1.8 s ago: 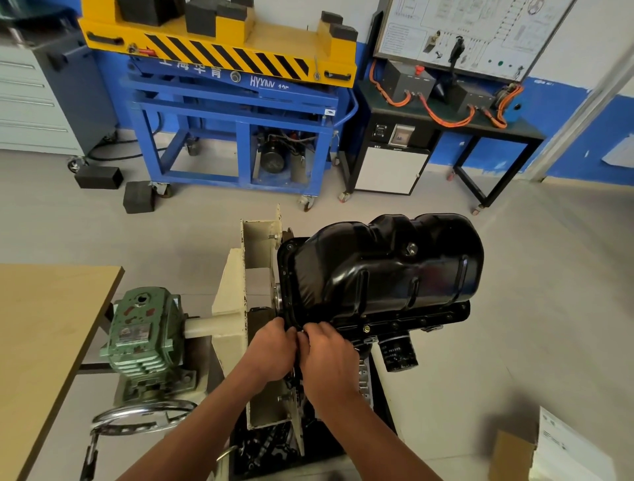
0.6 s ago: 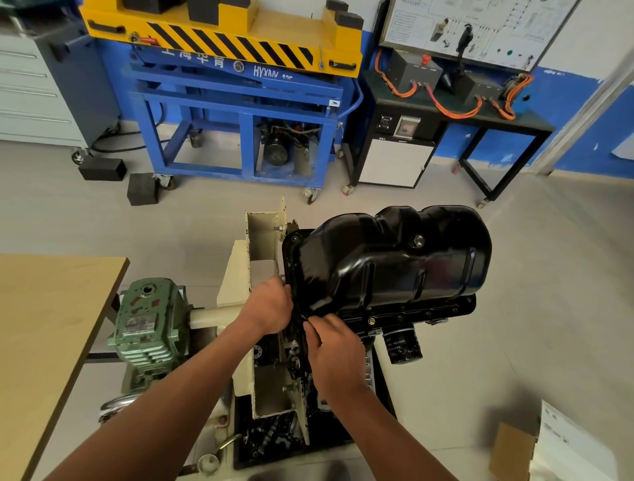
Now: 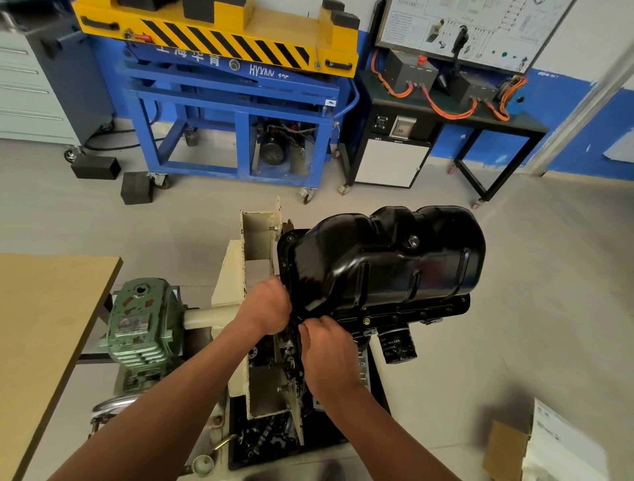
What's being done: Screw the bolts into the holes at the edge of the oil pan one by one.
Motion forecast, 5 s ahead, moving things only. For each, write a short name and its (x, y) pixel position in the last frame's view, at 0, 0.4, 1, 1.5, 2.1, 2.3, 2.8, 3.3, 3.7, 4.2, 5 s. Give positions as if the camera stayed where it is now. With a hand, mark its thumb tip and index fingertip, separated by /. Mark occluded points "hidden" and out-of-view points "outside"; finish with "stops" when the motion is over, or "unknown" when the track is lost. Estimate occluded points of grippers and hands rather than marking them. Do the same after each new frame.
left hand: (284, 291)/(282, 296) (284, 290)/(282, 295) (284, 290)/(281, 298) (282, 289)/(280, 298) (283, 291)/(280, 296) (283, 292)/(282, 298) (282, 291)/(282, 297) (284, 285)/(283, 294) (283, 276)/(293, 284) (380, 266)/(400, 293) (462, 309)/(482, 343)
right hand: (304, 319)/(303, 319) (299, 318)/(305, 324) (297, 315)/(307, 330) (301, 328)/(300, 319) (300, 326)/(300, 316) (302, 322)/(303, 324) (300, 322)/(304, 324) (301, 322)/(302, 324) (299, 324)/(303, 325) (409, 314)/(404, 303) (467, 350)/(468, 356)

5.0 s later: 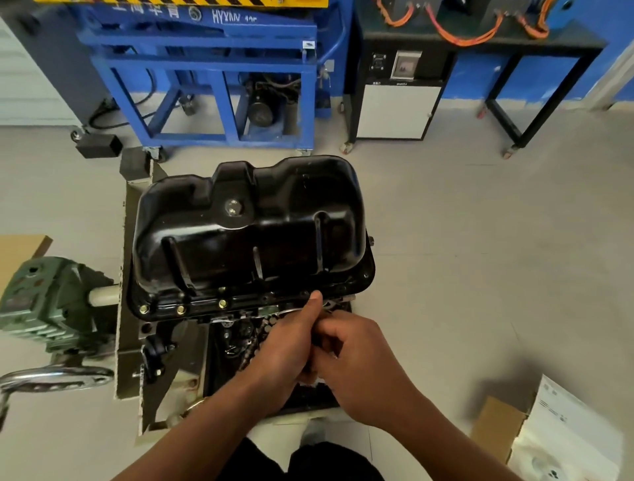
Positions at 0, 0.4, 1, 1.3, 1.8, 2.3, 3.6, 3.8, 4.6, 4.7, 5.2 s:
left hand: (320, 291)/(339, 334) (315, 307)/(315, 344) (286, 298)/(300, 315) (285, 297)/(299, 309) (286, 296)/(300, 307) (285, 298)/(302, 307) (285, 299)/(304, 306) (285, 299)/(304, 306) (284, 300)/(298, 307) stops
right hand: (308, 343)/(303, 352) (321, 323)/(309, 323) (310, 292)/(308, 293) (306, 289)/(308, 297) (304, 289)/(307, 298) (297, 283)/(308, 296) (295, 284)/(310, 306) (296, 285)/(311, 308) (296, 286)/(308, 306) (291, 287)/(309, 307) (295, 283)/(304, 306)

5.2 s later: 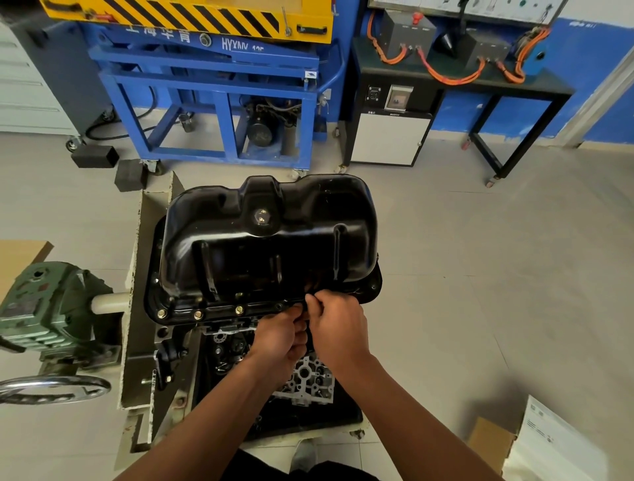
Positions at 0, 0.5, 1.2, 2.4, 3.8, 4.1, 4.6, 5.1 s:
left hand: (298, 309)/(307, 316) (302, 306)/(303, 330) (312, 296)/(318, 302) (308, 297)/(317, 301) (293, 300)/(302, 310) stops
right hand: (310, 291)/(317, 314) (313, 294)/(311, 304) (321, 295)/(315, 303) (317, 296)/(312, 298) (312, 301)/(317, 312) (311, 298)/(316, 310) (312, 302)/(317, 315) (310, 299)/(322, 317)

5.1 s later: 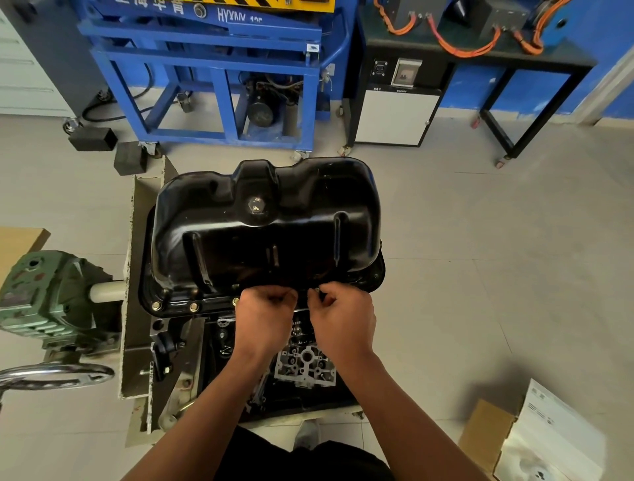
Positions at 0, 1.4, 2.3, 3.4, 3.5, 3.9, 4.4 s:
left hand: (292, 290)/(301, 299) (283, 287)/(303, 295) (303, 292)/(327, 302) (345, 307)/(358, 314) (343, 306)/(355, 311) (346, 300)/(362, 304) (345, 302)/(360, 306)
right hand: (310, 290)/(322, 309) (310, 285)/(326, 303) (303, 314)/(296, 312) (367, 277)/(371, 277) (370, 274)/(374, 273) (373, 275)/(376, 277) (370, 274)/(370, 274)

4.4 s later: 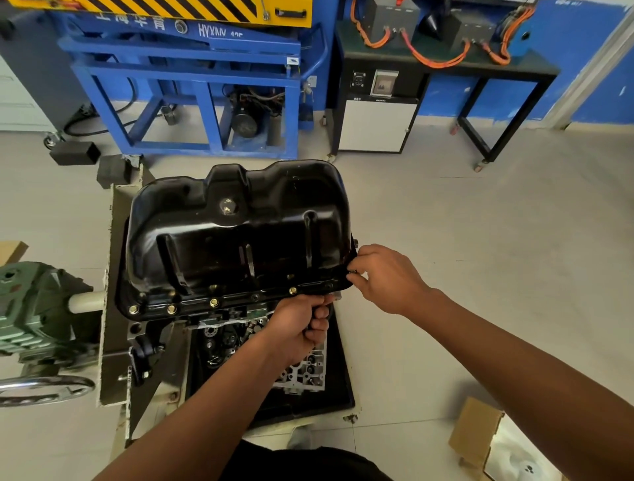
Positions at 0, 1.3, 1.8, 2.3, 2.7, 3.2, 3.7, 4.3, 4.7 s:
left hand: (322, 300)/(336, 302) (326, 293)/(336, 297) (326, 294)/(335, 297) (326, 294)/(334, 297) (326, 295)/(335, 297) (323, 290)/(334, 302) (310, 277)/(336, 292) (313, 276)/(333, 308) (315, 282)/(330, 307)
right hand: (345, 271)/(345, 272) (355, 273)/(359, 280) (358, 275)/(349, 279) (348, 266)/(355, 269) (347, 268)/(355, 273) (344, 267)/(360, 275) (330, 273)/(340, 286) (320, 310)/(318, 322) (321, 318)/(319, 327)

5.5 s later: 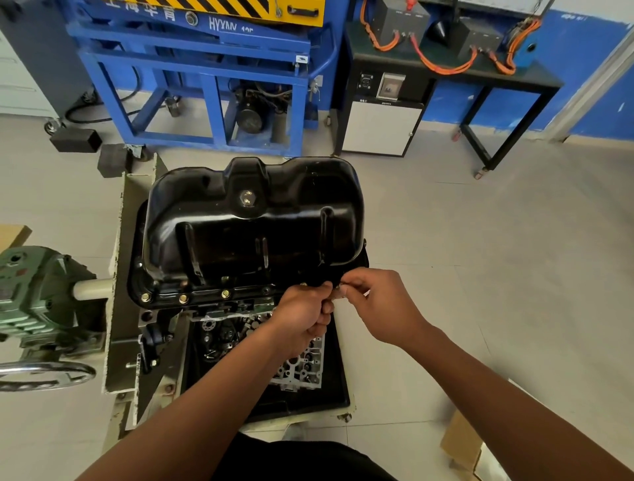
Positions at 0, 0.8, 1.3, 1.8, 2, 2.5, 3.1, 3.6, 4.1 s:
handful of small bolts: hidden hidden hidden hidden hidden hidden (309, 296) (263, 99) (192, 103)
left hand: (329, 284)/(340, 297) (321, 290)/(329, 300) (320, 290)/(329, 300) (319, 287)/(329, 300) (318, 287)/(328, 301) (316, 283)/(328, 300) (333, 254)/(346, 275) (264, 60)/(288, 54) (188, 64)/(189, 53)
right hand: (343, 285)/(342, 293) (334, 272)/(345, 282) (341, 282)/(345, 295) (329, 274)/(345, 288) (338, 279)/(341, 286) (336, 277)/(346, 290) (335, 273)/(350, 292) (265, 102)/(257, 64) (167, 87)/(175, 94)

